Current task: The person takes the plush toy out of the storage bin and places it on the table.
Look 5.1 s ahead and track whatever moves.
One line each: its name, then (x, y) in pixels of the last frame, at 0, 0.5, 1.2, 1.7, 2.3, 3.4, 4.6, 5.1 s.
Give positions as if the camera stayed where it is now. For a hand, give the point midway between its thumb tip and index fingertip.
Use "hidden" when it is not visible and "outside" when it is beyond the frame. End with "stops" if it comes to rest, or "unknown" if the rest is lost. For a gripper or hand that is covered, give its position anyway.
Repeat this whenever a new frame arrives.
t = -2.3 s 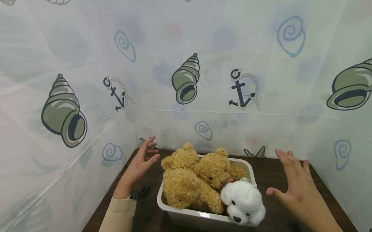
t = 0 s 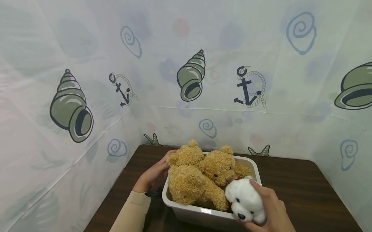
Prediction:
white plush dog in red shirt: (246, 198) (245, 194) (250, 193) (265, 192) (294, 180) (279, 154) (265, 158) (264, 158)
right hand: (241, 200) (242, 197) (245, 199) (267, 202) (303, 188) (279, 153) (261, 155) (260, 157)

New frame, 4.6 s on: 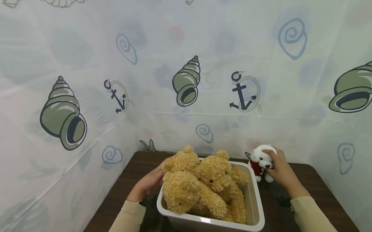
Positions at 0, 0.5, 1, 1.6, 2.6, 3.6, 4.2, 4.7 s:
tan teddy bear: (223, 182) (223, 182) (223, 182) (223, 182) (223, 182) (213, 178) stops
right hand: (258, 160) (257, 161) (256, 155) (269, 159) (238, 151) (203, 173) (209, 176) (210, 173)

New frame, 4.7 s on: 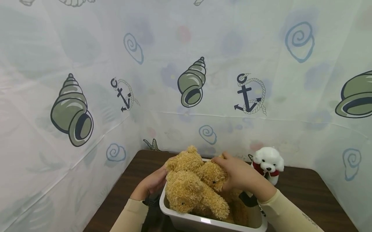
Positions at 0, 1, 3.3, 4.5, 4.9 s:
tan teddy bear: (217, 179) (222, 176) (256, 143) (315, 143) (319, 153)
right hand: (212, 174) (216, 171) (259, 145) (322, 132) (326, 144)

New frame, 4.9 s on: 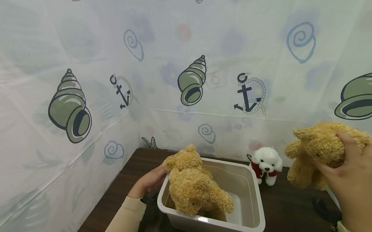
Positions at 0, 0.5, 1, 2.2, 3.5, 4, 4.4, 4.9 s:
tan teddy bear: (317, 153) (312, 163) (307, 168) (301, 171) (298, 172) (299, 172) (303, 171) (303, 171)
right hand: (325, 144) (316, 154) (312, 157) (301, 158) (298, 177) (300, 172) (305, 156) (270, 139)

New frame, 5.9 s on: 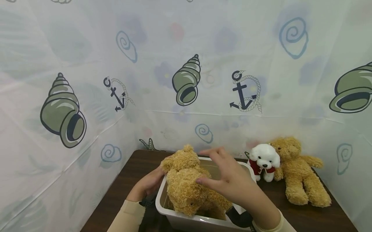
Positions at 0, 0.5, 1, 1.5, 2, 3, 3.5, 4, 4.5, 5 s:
tan teddy bear: (192, 194) (187, 192) (193, 193) (203, 188) (204, 188) (210, 179) (219, 163) (234, 149) (277, 137) (298, 146)
right hand: (191, 165) (176, 184) (182, 183) (197, 173) (195, 181) (209, 165) (222, 152) (241, 143) (297, 130) (320, 131)

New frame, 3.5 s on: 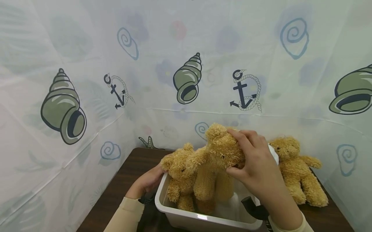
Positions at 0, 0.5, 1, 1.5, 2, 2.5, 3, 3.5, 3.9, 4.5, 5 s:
tan teddy bear: (219, 162) (231, 148) (276, 137) (299, 146) (295, 164) (285, 185) (282, 194) (280, 200) (277, 200) stops
right hand: (222, 150) (240, 141) (297, 129) (319, 131) (306, 150) (290, 166) (283, 172) (274, 176) (268, 176) (268, 173) (273, 174)

